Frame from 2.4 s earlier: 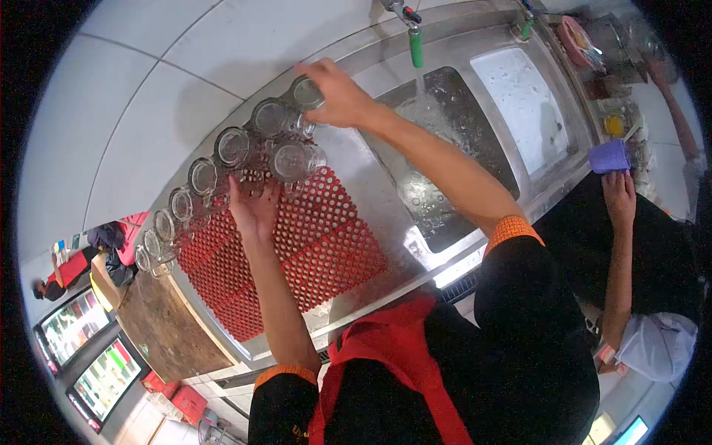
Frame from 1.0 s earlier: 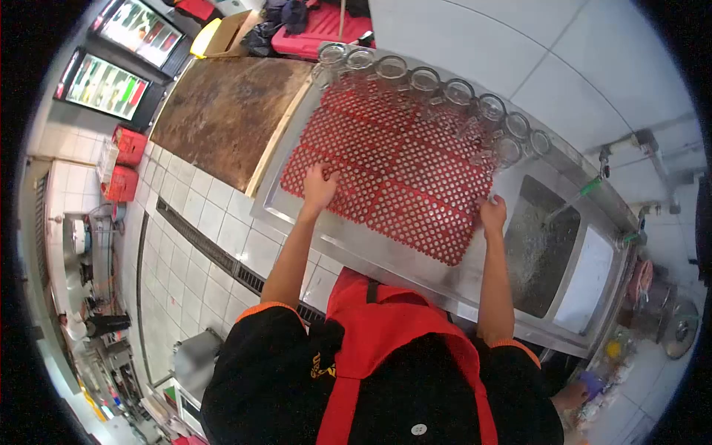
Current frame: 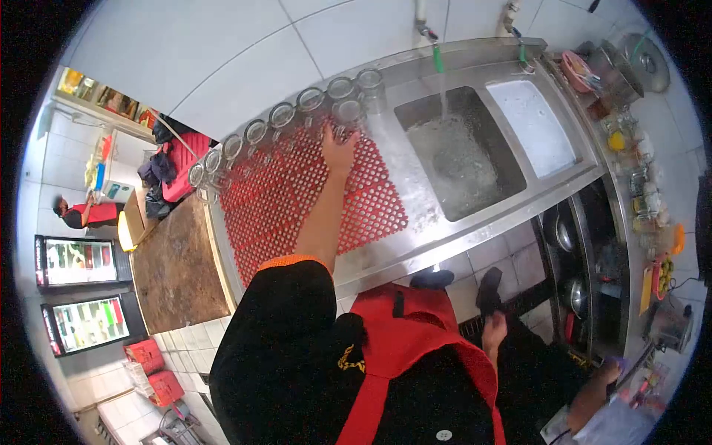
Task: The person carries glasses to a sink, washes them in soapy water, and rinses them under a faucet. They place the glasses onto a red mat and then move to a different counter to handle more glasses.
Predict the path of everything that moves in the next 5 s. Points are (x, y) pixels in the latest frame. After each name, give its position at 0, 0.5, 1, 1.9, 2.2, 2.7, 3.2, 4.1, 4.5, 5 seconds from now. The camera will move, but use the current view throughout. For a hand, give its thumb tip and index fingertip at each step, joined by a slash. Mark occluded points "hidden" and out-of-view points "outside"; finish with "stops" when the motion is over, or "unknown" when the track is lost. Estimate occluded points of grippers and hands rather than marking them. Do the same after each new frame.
red perforated mat: (306, 200) (329, 190) stops
clear glass mug: hidden hidden hidden (626, 162) (626, 162) (626, 162) (626, 162) (626, 162) (625, 156) (621, 149)
left hand: (357, 132)/(329, 121) (316, 129)/(324, 126) (303, 134)/(305, 135) (609, 213)/(606, 204) (639, 202)/(636, 184) (638, 188)/(637, 171) (641, 191)/(639, 185) (643, 178)/(638, 163) (642, 171)/(637, 163) (638, 168)/(636, 167)
right hand: (490, 314)/(494, 309) (524, 329)/(521, 330) (510, 327)/(508, 329) (599, 253)/(602, 249) (655, 209)/(659, 206) (650, 232)/(658, 225) (651, 227)/(653, 224) (649, 164)/(646, 160) (645, 161)/(643, 163) (654, 194)/(657, 187)

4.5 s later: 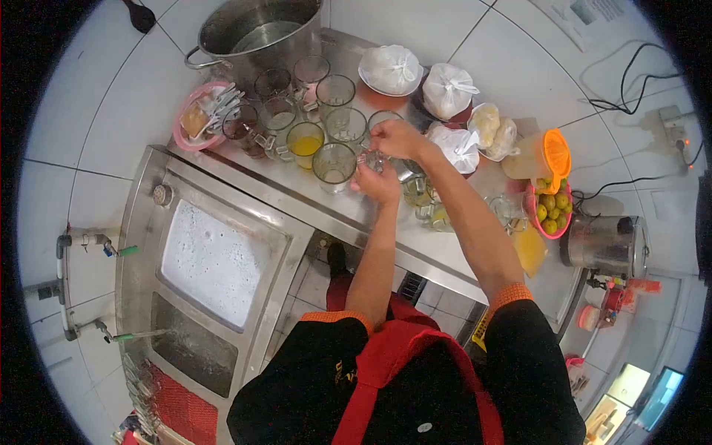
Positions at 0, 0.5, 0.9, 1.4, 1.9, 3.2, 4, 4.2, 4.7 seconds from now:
clear glass mug: (335, 166) (310, 176) (287, 232) (232, 377) (215, 381) (169, 296) (161, 272) (173, 277) (169, 286)
clear glass mug: (346, 129) (344, 149) (335, 211) (245, 362) (210, 362) (177, 280) (175, 291) (187, 291) (187, 297)
clear glass mug: (385, 133) (385, 163) (377, 244) (283, 369) (233, 361) (201, 296) (187, 326) (198, 328) (190, 338)
green and tan sponge: (194, 120) (194, 120) (194, 120) hidden hidden hidden (163, 282) (170, 288) (172, 289)
red faucet handle: (101, 326) (101, 326) (101, 326) (101, 326) (102, 324) (109, 339) stops
left hand: (384, 155)/(365, 151) (363, 170)/(357, 173) (340, 247)/(334, 252) (263, 380)/(264, 391) (233, 375)/(234, 382) (185, 303)/(183, 308) (172, 302)/(166, 297) (180, 301)/(177, 296) (176, 309)/(173, 303)
right hand: (374, 142)/(377, 142) (422, 194)/(425, 171) (424, 198)/(425, 173) (235, 266)/(221, 249) (106, 331)/(102, 333) (201, 116)/(204, 105) (167, 278)/(160, 284) (165, 286)/(167, 287) (166, 293)/(164, 295)

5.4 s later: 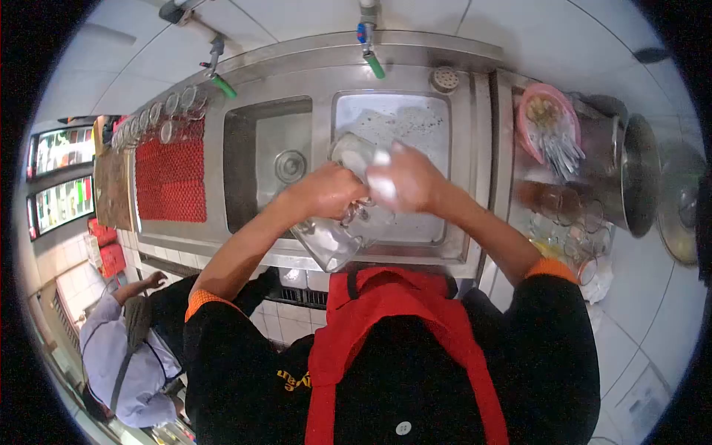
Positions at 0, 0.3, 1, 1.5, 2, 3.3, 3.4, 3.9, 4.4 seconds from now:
clear glass mug: (358, 156) (377, 159) (389, 136) (360, 144) (351, 125) (359, 127) (361, 130) (353, 118) (371, 90)
clear glass mug: (373, 219) (384, 207) (396, 195) (378, 193) (392, 150) (409, 164) (405, 167) (398, 140) (412, 129)
clear glass mug: (327, 240) (339, 239) (355, 224) (344, 225) (372, 205) (384, 229) (377, 226) (394, 194) (390, 183)
green and tan sponge: (382, 178) (401, 160) hidden hidden (424, 171) (407, 151) (410, 156) (542, 119) (428, 169)
left hand: (350, 201)/(353, 194) (356, 199)/(361, 189) (372, 184)/(371, 171) (353, 184)/(357, 173) (360, 159)/(350, 157) (364, 185)/(363, 179) (364, 186)/(362, 181) (366, 168)/(365, 161) (379, 139)/(377, 134)
right hand: (381, 185)/(369, 171) (385, 127)/(375, 134) (372, 193)/(360, 183) (359, 198)/(348, 188) (427, 184)/(425, 169) (406, 155)/(391, 143) (409, 164)/(400, 150) (542, 105)/(538, 105) (429, 181)/(416, 169)

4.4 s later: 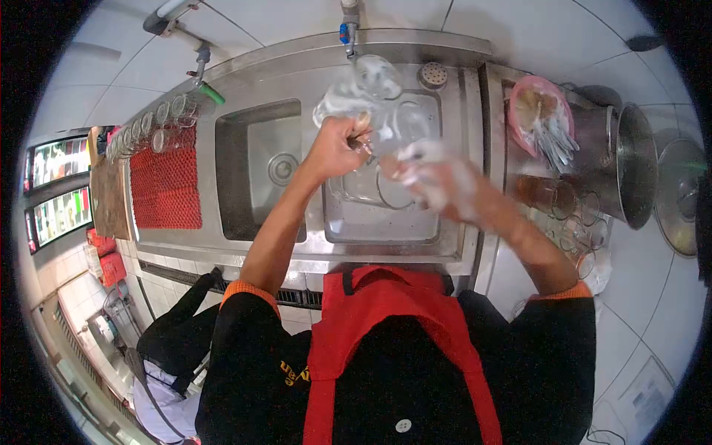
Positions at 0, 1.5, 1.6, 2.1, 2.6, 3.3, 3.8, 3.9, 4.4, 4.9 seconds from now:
clear glass mug: (356, 91) (310, 157) (302, 155) (320, 141) (321, 135) (352, 129) hidden hidden hidden (347, 123)
clear glass mug: (398, 128) (349, 136) (346, 136) (377, 139) (366, 135) (384, 154) hidden hidden hidden (342, 176)
clear glass mug: (378, 184) (393, 172) (392, 161) (381, 211) (386, 181) (383, 188) hidden hidden hidden (357, 212)
green and tan sponge: (414, 169) (400, 154) (401, 196) (405, 173) (485, 128) (538, 108) stops
left hand: (365, 140)/(363, 135) (365, 147)/(360, 148) (351, 144)/(347, 145) (360, 162)/(356, 161) (357, 155)/(358, 150) (377, 157)/(378, 152) (364, 161)/(363, 158) (366, 160)/(366, 156) (382, 163)/(381, 154) (358, 182)/(356, 169)
right hand: (416, 181)/(402, 169) (389, 163)/(376, 142) (424, 156)/(406, 154) (398, 180)/(374, 162) (492, 113)/(482, 115) (409, 129)/(400, 125) (395, 164)/(402, 159) (393, 163)/(399, 156) (405, 159)/(404, 151) (397, 169)/(390, 159)

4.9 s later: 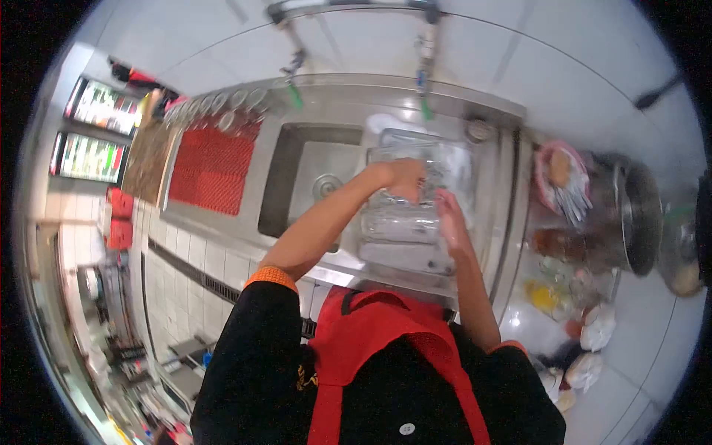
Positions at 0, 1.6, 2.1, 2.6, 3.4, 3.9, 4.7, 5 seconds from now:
clear glass mug: (409, 148) hidden hidden (223, 152) (177, 181) (200, 163) (266, 140) (284, 136)
clear glass mug: (395, 191) hidden (272, 172) (246, 166) (238, 182) (262, 175) (300, 179) (310, 177)
clear glass mug: (400, 225) hidden (275, 204) (246, 197) (234, 207) (257, 202) (294, 203) (306, 202)
left hand: (407, 198)/(407, 189) (314, 189)/(317, 182) (281, 178)/(287, 173) (258, 174)/(265, 165) (245, 185)/(248, 178) (267, 171)/(270, 167) (305, 178)/(308, 175) (314, 180)/(319, 177)
right hand: (440, 195)/(435, 188) (312, 184)/(323, 185) (290, 195)/(300, 205) (261, 194)/(261, 203) (253, 220)/(260, 219) (272, 213)/(274, 209) (320, 152)/(324, 153) (327, 156)/(330, 158)

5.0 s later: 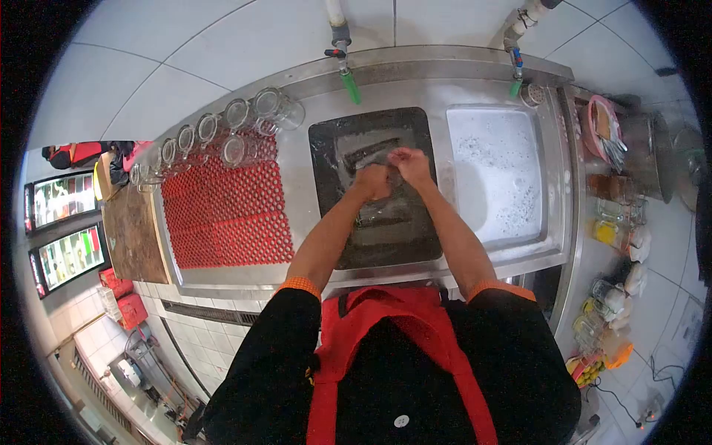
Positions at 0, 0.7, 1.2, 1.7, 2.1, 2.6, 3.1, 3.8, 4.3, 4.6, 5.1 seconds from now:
clear glass mug: (367, 150) (378, 148) (381, 151) (250, 219) (232, 211) (223, 228) stops
clear glass mug: (374, 184) (369, 180) (327, 158) (244, 209) (227, 188) (220, 201) (192, 230) (188, 232) (196, 215) (174, 216) (143, 199)
clear glass mug: (382, 215) (373, 215) (317, 193) (236, 239) (212, 209) (215, 223) (195, 243) (189, 238) (177, 237) (155, 221) (145, 198)
left hand: (382, 186)/(384, 179) (374, 184)/(375, 178) (369, 195)/(368, 186) (266, 244)/(263, 246) (233, 227)/(230, 229) (230, 233)/(231, 221) (213, 253)/(203, 248) (204, 241)/(213, 231) (176, 249)/(181, 243) (151, 232)/(155, 229) (141, 207)/(143, 205)
right hand: (390, 153)/(392, 153) (405, 181)/(409, 176) (360, 225)/(358, 226) (263, 247)/(262, 247) (206, 242)/(208, 246) (192, 263)/(196, 254) (200, 241)/(183, 210) (194, 245)/(182, 223) (203, 227)/(184, 201) (179, 227)/(169, 195) (145, 208)/(141, 183)

